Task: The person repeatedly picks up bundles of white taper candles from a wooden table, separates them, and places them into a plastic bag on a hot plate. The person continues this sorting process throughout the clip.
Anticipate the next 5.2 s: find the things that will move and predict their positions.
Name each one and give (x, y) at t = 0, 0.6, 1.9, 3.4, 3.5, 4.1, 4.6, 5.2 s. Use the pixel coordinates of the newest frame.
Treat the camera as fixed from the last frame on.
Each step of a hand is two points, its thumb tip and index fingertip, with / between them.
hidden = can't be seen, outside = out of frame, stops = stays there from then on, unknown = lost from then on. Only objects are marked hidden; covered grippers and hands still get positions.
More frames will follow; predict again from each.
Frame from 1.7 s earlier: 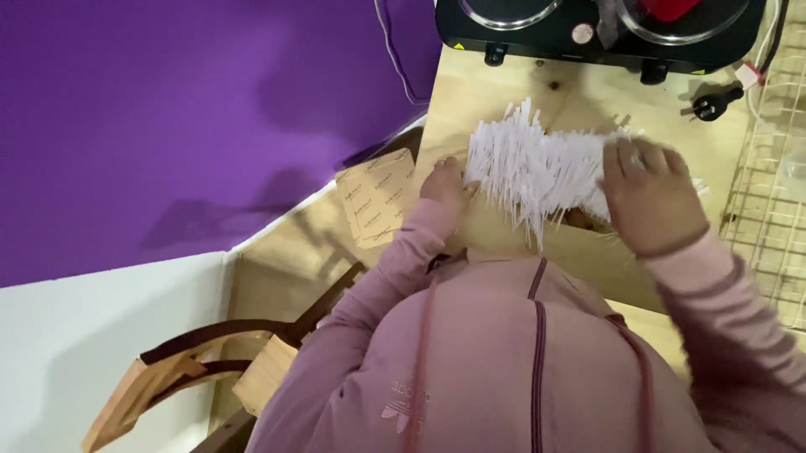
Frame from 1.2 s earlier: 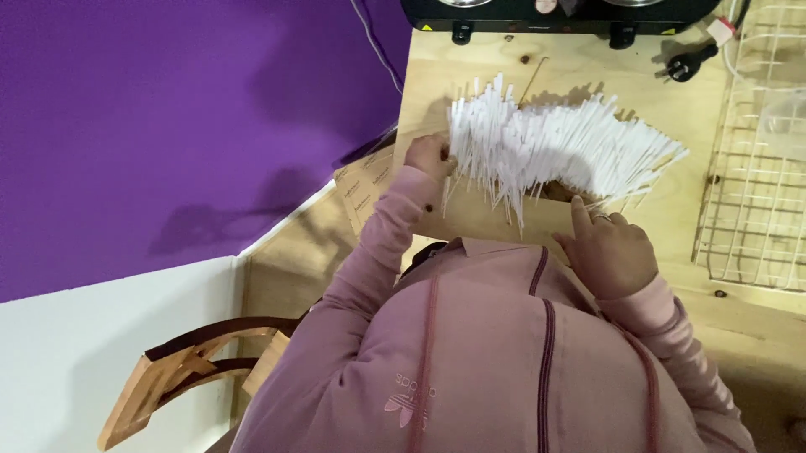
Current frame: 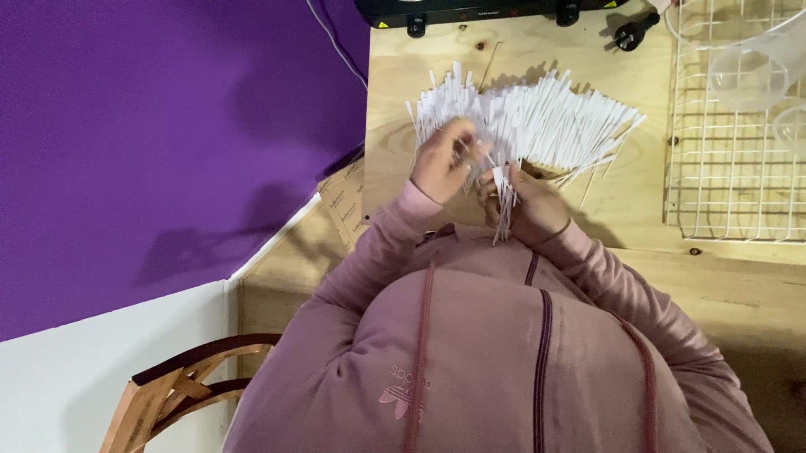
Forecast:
bundle of thin white candles: (504, 195) (505, 200) (523, 175) (534, 172) (520, 171) (507, 187) (518, 181) (524, 175)
left hand: (486, 152)/(476, 136) (520, 139)/(562, 184) (435, 140)/(419, 129) (516, 108)/(526, 96) (513, 102)/(533, 98) (512, 151)/(558, 160) (473, 116)/(481, 113) (421, 190)/(422, 198)
right hand: (519, 165)/(492, 178) (499, 198)/(499, 197) (501, 169)/(518, 203) (523, 144)/(511, 162) (504, 166)/(502, 183) (483, 184)/(498, 213) (509, 161)/(521, 206) (500, 178)/(522, 203)

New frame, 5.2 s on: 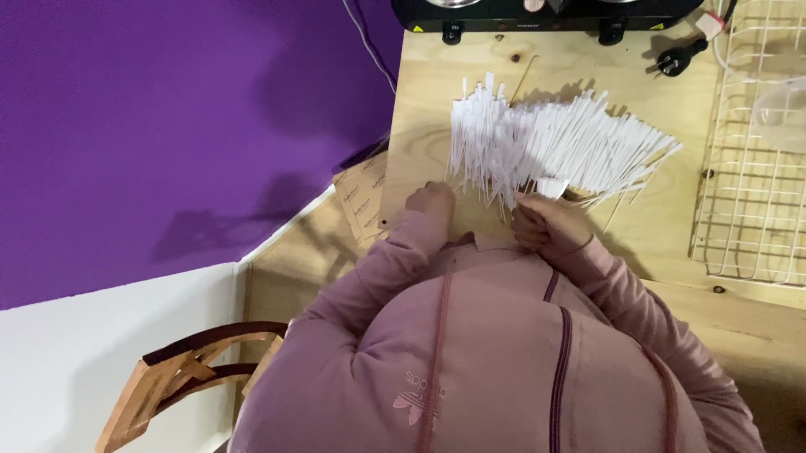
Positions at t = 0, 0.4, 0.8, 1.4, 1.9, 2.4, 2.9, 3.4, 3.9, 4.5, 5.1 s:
bundle of thin white candles: (545, 196) (559, 198) (574, 210) (585, 222) (564, 215) (545, 197) (515, 183) (544, 185) (570, 194) (590, 210) (581, 223)
left hand: (438, 195)/(438, 203) (411, 188)/(412, 200) (429, 177)/(424, 173) (454, 120)/(441, 118) (442, 111)/(440, 113) (471, 133)/(463, 121) (504, 169)/(508, 157) (502, 149)/(513, 145) (532, 211)/(543, 200) (507, 177)/(501, 173) (517, 203)/(508, 197)
right hand: (521, 197)/(541, 224) (526, 198)/(551, 226) (542, 212)/(567, 238) (552, 225)/(581, 250) (534, 218)/(558, 245) (531, 184)/(515, 198) (492, 179)/(495, 205) (523, 186)/(514, 200) (556, 178)/(541, 186) (576, 186)/(558, 187) (567, 204)/(549, 232)

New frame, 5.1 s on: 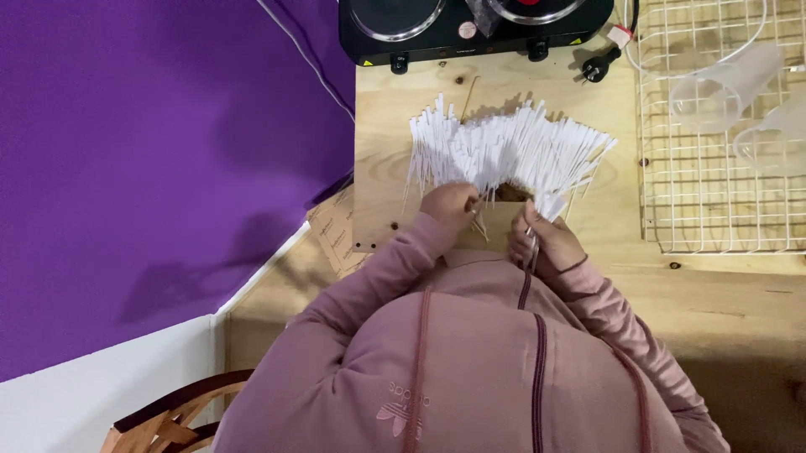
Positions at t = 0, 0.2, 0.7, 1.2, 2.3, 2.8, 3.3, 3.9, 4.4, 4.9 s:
bundle of thin white candles: (543, 218) (553, 215) (547, 217) (536, 236) hidden (478, 161) outside outside outside hidden
left hand: (483, 211)/(475, 206) (505, 220)/(509, 220) (512, 176)/(529, 149) (540, 194)/(594, 221) (536, 233)/(517, 228) (466, 143)/(464, 138) (409, 127)/(414, 143) (430, 135)/(423, 151) (430, 138)/(424, 152) (423, 139)/(426, 152)
right hand: (527, 202)/(515, 231) (540, 197)/(515, 208) (537, 189)/(522, 219) (582, 219)/(542, 245) (484, 226)/(480, 218) (498, 183)/(493, 169) (525, 6)/outside outside (475, 17)/outside (456, 15)/outside

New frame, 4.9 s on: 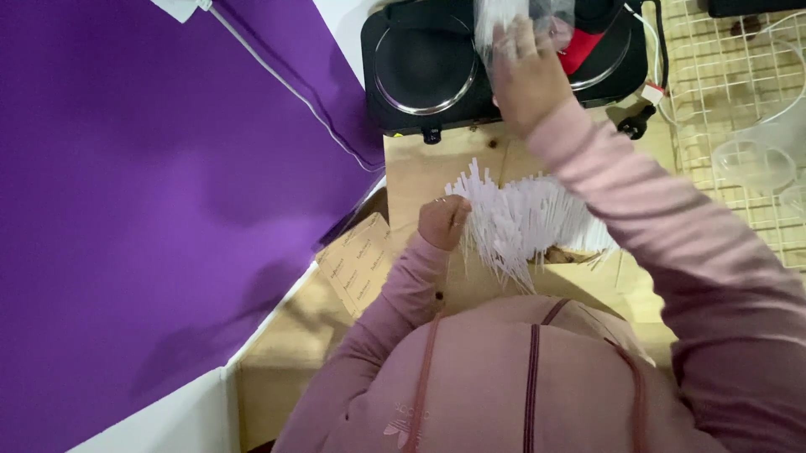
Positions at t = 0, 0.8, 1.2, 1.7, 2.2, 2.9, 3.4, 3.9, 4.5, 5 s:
bundle of thin white candles: hidden hidden hidden hidden hidden (576, 206) (603, 272) (599, 284) (612, 272) (615, 274)
left hand: (463, 204)/(464, 214) (537, 228)/(520, 225) (574, 193)/(549, 162) (570, 180)/(554, 168) (567, 169)/(549, 175) (609, 163)/(581, 173) (596, 235)/(611, 213) (577, 260)/(612, 229) (588, 250)/(586, 245) (596, 253)/(598, 249)
right hand: (497, 87)/(494, 38) (580, 291)/(581, 290) (582, 294)/(583, 286) (583, 282)/(581, 269) (575, 270)/(571, 258) (554, 230)/(546, 211) (581, 286)/(560, 298) (582, 293)/(559, 303) (606, 270)/(589, 300) (599, 269)/(589, 300)

